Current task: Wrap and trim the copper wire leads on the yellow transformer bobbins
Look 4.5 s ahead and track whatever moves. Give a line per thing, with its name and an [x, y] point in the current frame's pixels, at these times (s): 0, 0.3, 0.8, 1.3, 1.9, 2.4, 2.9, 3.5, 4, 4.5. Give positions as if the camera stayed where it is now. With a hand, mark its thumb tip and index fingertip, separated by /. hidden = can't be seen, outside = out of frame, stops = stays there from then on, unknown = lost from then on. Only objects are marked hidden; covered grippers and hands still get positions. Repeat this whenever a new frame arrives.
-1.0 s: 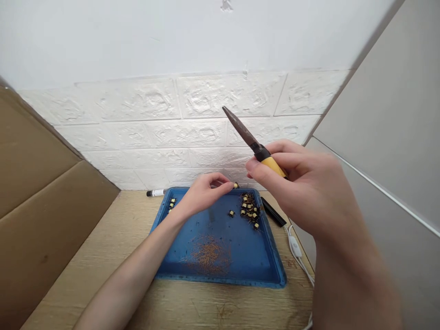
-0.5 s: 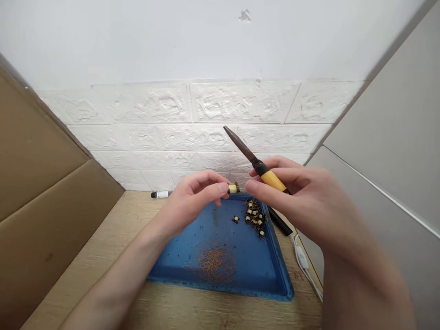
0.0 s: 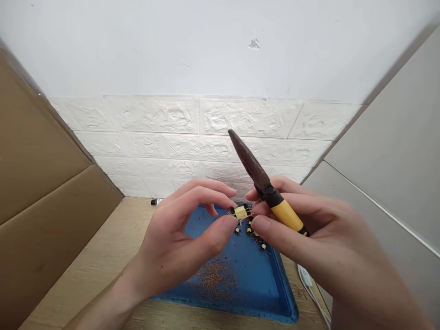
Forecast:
yellow-handled long-nose pliers: [269, 192] [268, 192] [255, 199] [255, 197] [254, 196] [254, 198] [258, 199] [260, 201] stops
yellow transformer bobbin with copper leads: [241, 213] [241, 219] [227, 219] [225, 216] [229, 223] [231, 232] [230, 239] [231, 246] [229, 244] [227, 238]
left hand: [238, 214]/[239, 214] [243, 228]/[242, 217] [256, 241]/[227, 216] [259, 242]/[220, 212] [258, 251]/[227, 224] [260, 259]/[256, 225] [257, 263]/[253, 230] [256, 254]/[253, 247] [262, 254]/[244, 242] [257, 248]/[254, 230]
right hand: [241, 210]/[243, 228] [240, 204]/[242, 231] [231, 214]/[234, 246] [222, 224]/[226, 248] [224, 228]/[234, 244] [226, 228]/[226, 240] [229, 231]/[232, 248] [211, 243]/[219, 221] [227, 240]/[231, 261] [225, 235]/[224, 256]

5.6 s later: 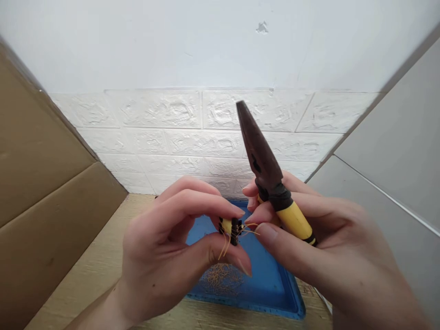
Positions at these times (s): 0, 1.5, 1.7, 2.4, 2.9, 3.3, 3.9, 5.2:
yellow-handled long-nose pliers: [275, 190] [261, 191] [262, 190] [264, 188] [287, 181] [334, 192] [306, 198] [291, 189]
yellow transformer bobbin with copper leads: [230, 228] [237, 235] [236, 238] [238, 241] [239, 240] [241, 242] [238, 238] [236, 233]
left hand: [273, 245]/[245, 224] [294, 259]/[250, 244] [276, 247]/[243, 241] [255, 241]/[242, 227] [288, 259]/[240, 236] [256, 253]/[246, 230] [246, 254]/[245, 228] [256, 249]/[236, 220]
right hand: [241, 219]/[247, 238] [240, 224]/[254, 246] [231, 225]/[243, 232] [221, 217]/[233, 206] [229, 213]/[242, 200] [236, 213]/[252, 198] [217, 209]/[236, 188] [239, 239]/[258, 246]

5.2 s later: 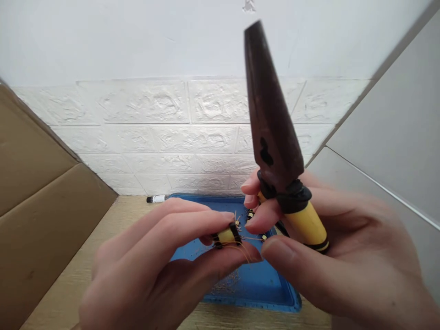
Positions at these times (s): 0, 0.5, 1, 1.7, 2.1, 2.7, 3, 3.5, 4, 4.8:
yellow-handled long-nose pliers: [285, 183] [271, 196] [273, 193] [266, 199] [271, 194] [270, 195] [267, 195] [261, 197] [273, 193] [284, 190]
yellow transformer bobbin with copper leads: [226, 237] [227, 239] [228, 241] [229, 226] [235, 234] [239, 245] [237, 241] [234, 231] [235, 225] [229, 228]
right hand: [230, 243]/[249, 255] [223, 231]/[234, 239] [243, 233]/[257, 260] [251, 221]/[261, 257] [255, 219]/[264, 253] [236, 222]/[254, 237] [219, 219]/[242, 222] [253, 222]/[258, 253] [249, 213]/[253, 251] [245, 215]/[251, 236]

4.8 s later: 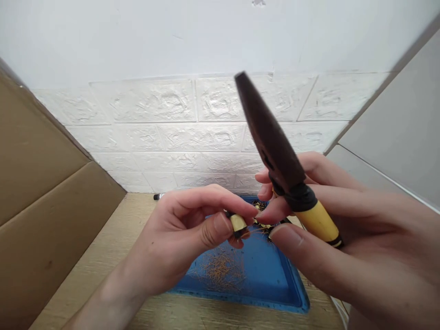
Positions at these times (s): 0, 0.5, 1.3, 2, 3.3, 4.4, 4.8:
yellow-handled long-nose pliers: [294, 188] [278, 196] [283, 185] [269, 211] [268, 218] [289, 196] [289, 199]
yellow transformer bobbin with copper leads: [238, 225] [236, 220] [232, 222] [235, 227] [231, 235] [237, 237] [240, 243]
left hand: [249, 213]/[268, 212] [248, 206]/[258, 210] [247, 201]/[251, 208] [254, 209]/[233, 234] [262, 209]/[242, 224] [253, 211]/[236, 233] [263, 217]/[238, 237]
right hand: [254, 213]/[260, 233] [248, 216]/[241, 247] [242, 208]/[258, 240] [213, 239]/[220, 229] [236, 231]/[244, 255] unknown

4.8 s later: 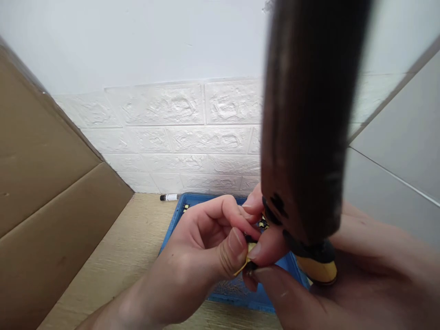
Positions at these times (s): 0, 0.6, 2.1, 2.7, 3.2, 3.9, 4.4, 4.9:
yellow-handled long-nose pliers: [304, 211] [278, 181] [280, 191] [278, 191] [278, 191] [281, 191] [277, 191] [310, 180]
yellow transformer bobbin with copper leads: [251, 252] [252, 236] [253, 257] [252, 254] [253, 254] [250, 254] [252, 253] [224, 218]
left hand: [276, 227]/[247, 244] [282, 217]/[261, 236] [272, 232]/[239, 251] [274, 225]/[240, 254] [269, 223]/[243, 252] [262, 233]/[242, 251] [271, 226]/[241, 250] [245, 205]/[230, 218]

